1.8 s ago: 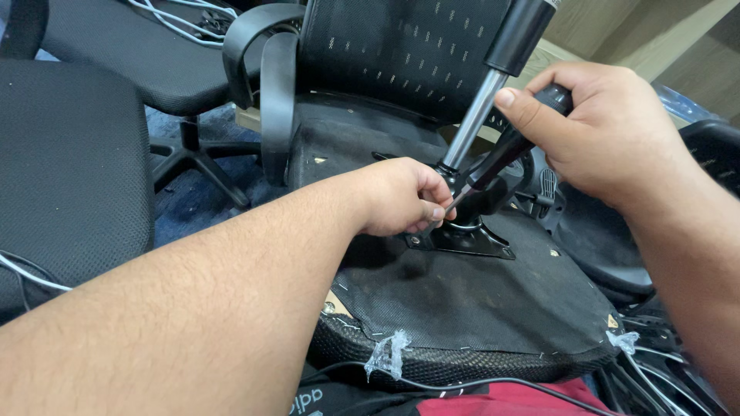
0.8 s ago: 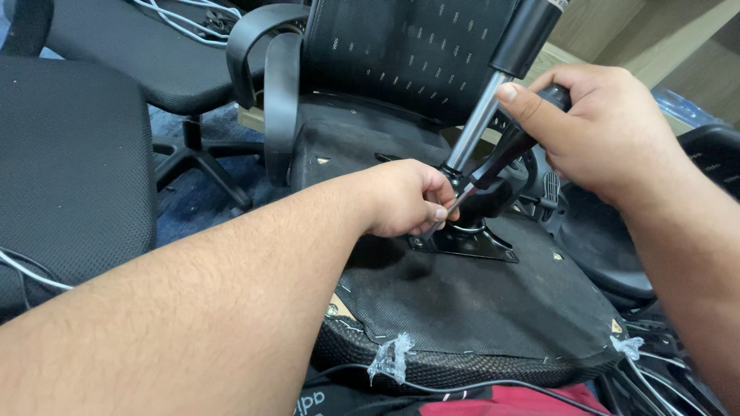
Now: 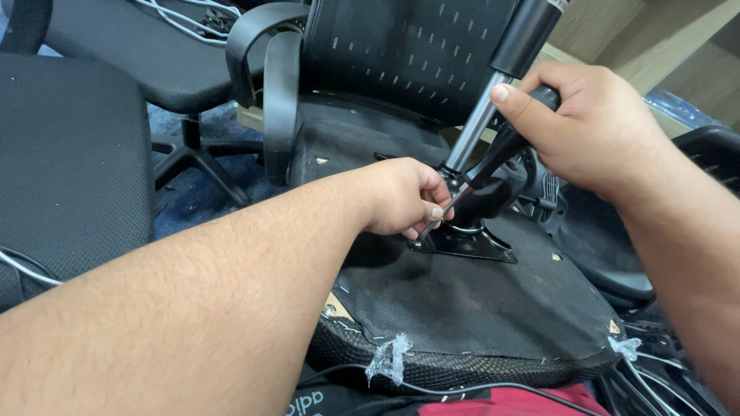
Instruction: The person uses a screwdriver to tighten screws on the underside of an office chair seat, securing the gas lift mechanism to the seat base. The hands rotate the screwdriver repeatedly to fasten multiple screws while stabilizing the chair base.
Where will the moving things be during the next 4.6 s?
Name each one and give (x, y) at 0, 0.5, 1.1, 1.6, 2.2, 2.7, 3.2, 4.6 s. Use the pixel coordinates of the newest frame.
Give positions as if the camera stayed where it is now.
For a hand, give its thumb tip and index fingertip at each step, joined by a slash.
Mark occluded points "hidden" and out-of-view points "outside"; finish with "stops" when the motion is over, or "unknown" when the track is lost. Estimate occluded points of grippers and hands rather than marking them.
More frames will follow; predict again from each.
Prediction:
left hand: (444, 214)/(449, 218) (457, 204)/(458, 217) (455, 202)/(460, 216) (462, 201)/(461, 217) (462, 201)/(460, 219) (461, 201)/(458, 220) (455, 194)/(455, 213) (453, 196)/(457, 215)

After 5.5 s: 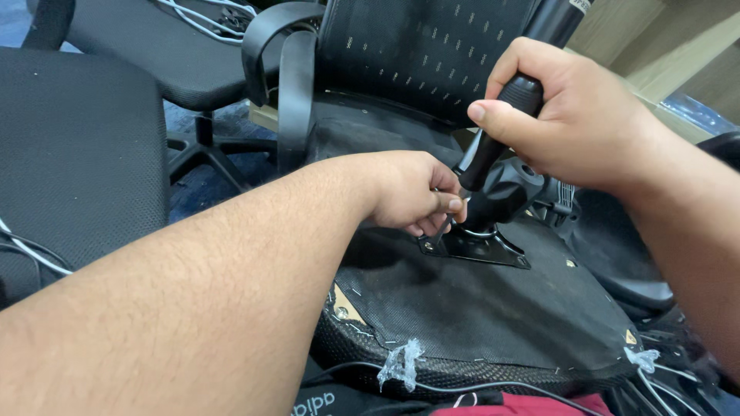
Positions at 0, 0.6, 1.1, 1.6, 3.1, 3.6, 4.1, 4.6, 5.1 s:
right hand: (477, 114)/(493, 108) (490, 122)/(504, 110) (492, 102)/(507, 102) (490, 106)/(502, 114) (512, 94)/(517, 111) (501, 89)/(526, 94) (503, 92)/(514, 107) (480, 106)/(487, 112) (485, 120)/(494, 130)

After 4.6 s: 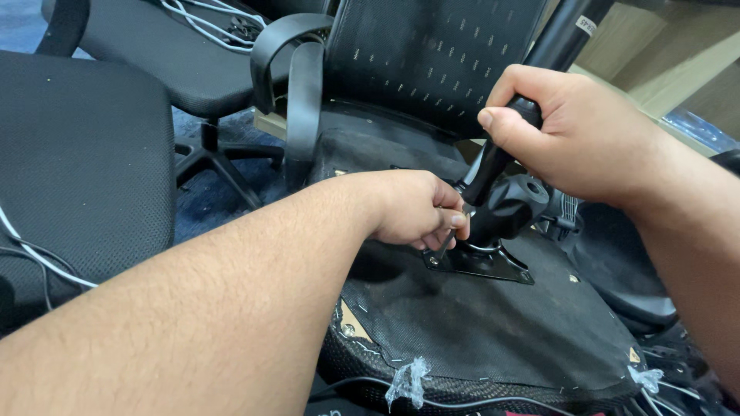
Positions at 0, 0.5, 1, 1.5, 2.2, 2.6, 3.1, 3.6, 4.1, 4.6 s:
black-handled screwdriver: (486, 177) (489, 183) (488, 185) (485, 182) (479, 179) (482, 179) (491, 183) (493, 183) stops
left hand: (466, 221)/(462, 242) (465, 226)/(461, 243) (461, 226)/(458, 239) (457, 227)/(454, 240) (456, 225)/(450, 237) (451, 240)/(446, 237) (442, 253)/(442, 242) (438, 260)/(440, 253) (433, 263)/(440, 257) (432, 270)/(439, 254)
right hand: (489, 121)/(495, 127) (493, 136)/(501, 145) (502, 145)/(500, 148) (503, 135)/(498, 141) (490, 145)/(488, 119) (496, 121)/(497, 125) (509, 136)/(506, 133) (516, 142)/(510, 127) (524, 150)/(514, 126) (530, 155)/(521, 125)

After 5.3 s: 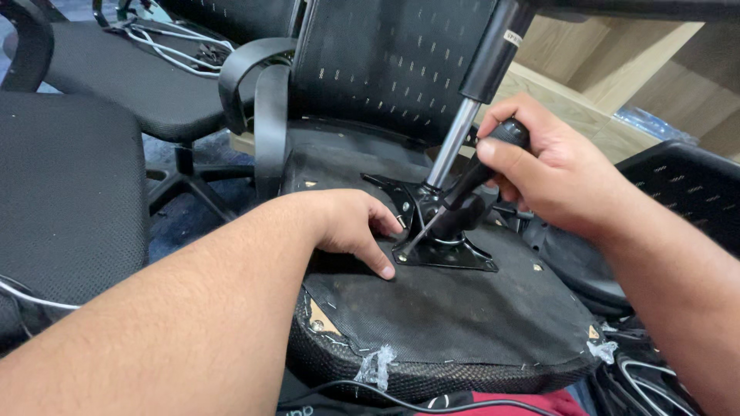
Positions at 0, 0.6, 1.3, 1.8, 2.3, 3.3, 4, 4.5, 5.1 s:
black-handled screwdriver: (461, 190) (464, 190) (461, 188) (460, 190) (477, 185) (540, 243) (541, 242) (539, 228) (532, 234)
left hand: (384, 279)/(395, 232) (386, 279)/(395, 232) (384, 279)/(395, 232) (386, 281)/(398, 237) (394, 267)/(402, 254) (390, 262)/(399, 255) (417, 281)/(417, 272) (415, 260)/(416, 259) (395, 259)/(406, 253)
right hand: (483, 155)/(482, 140) (488, 146)/(488, 140) (492, 158)/(480, 127) (489, 156)/(476, 133) (527, 154)/(517, 136) (602, 224)/(586, 203) (598, 225)/(583, 204) (600, 218)/(589, 194) (595, 222)/(582, 200)

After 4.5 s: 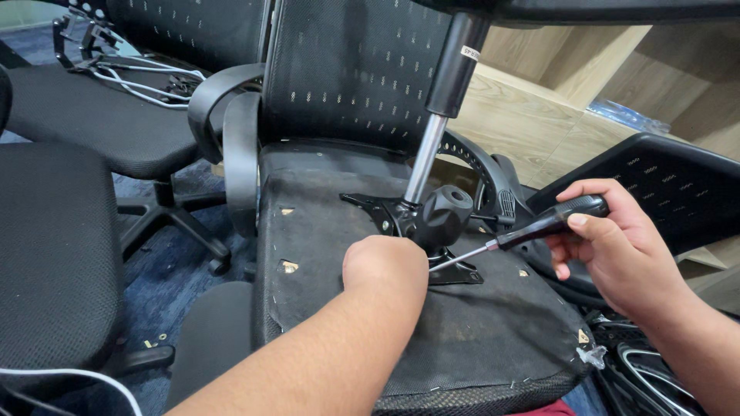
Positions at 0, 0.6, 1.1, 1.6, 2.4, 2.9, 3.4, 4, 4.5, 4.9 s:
black-handled screwdriver: (519, 236) (514, 241) (513, 239) (521, 235) (525, 229) (526, 231) (522, 230) (522, 230) (519, 229) (555, 196)
left hand: (398, 278)/(400, 277) (376, 281)/(388, 272) (407, 300)/(407, 291) (404, 301)/(402, 294) (404, 288)/(405, 281) (406, 320)/(396, 296) (398, 278)/(403, 269) (389, 272)/(393, 266) (397, 277)/(399, 276) (377, 279)/(386, 270)
right hand: (578, 221)/(565, 198) (574, 225)/(559, 204) (567, 227)/(555, 204) (581, 216)/(570, 199) (578, 195)/(565, 207) (574, 218)/(565, 204) (564, 208)/(558, 207) (560, 214)/(558, 204) (559, 210)/(553, 208) (622, 169)/(610, 174)

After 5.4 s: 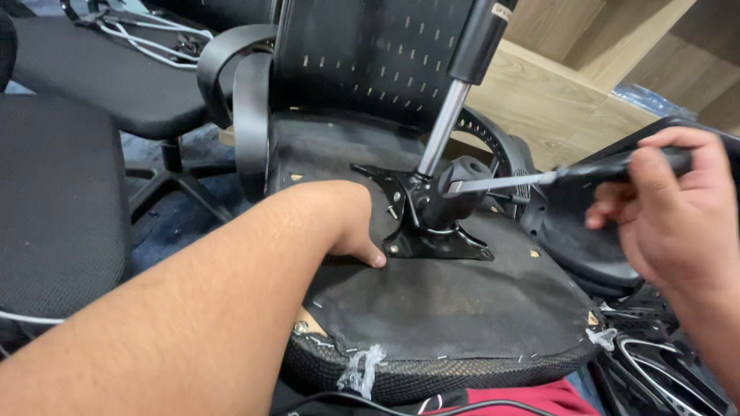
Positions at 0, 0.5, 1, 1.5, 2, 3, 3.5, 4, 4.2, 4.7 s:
black-handled screwdriver: (571, 174) (509, 213) (500, 218) (499, 210) (449, 168) (443, 165) (446, 169) stops
left hand: (379, 267)/(347, 234) (388, 237)/(388, 235) (397, 234)/(403, 230) (392, 243)/(401, 243) (401, 251)/(398, 244) (401, 260)/(398, 247) stops
right hand: (641, 160)/(656, 143) (560, 196)/(571, 174) (550, 195)/(553, 183) (542, 186)/(546, 172) (463, 111)/(464, 113) (445, 115)/(444, 105) (453, 119)/(456, 112) (454, 117)/(448, 113) (478, 136)/(453, 108) (467, 131)/(457, 106)

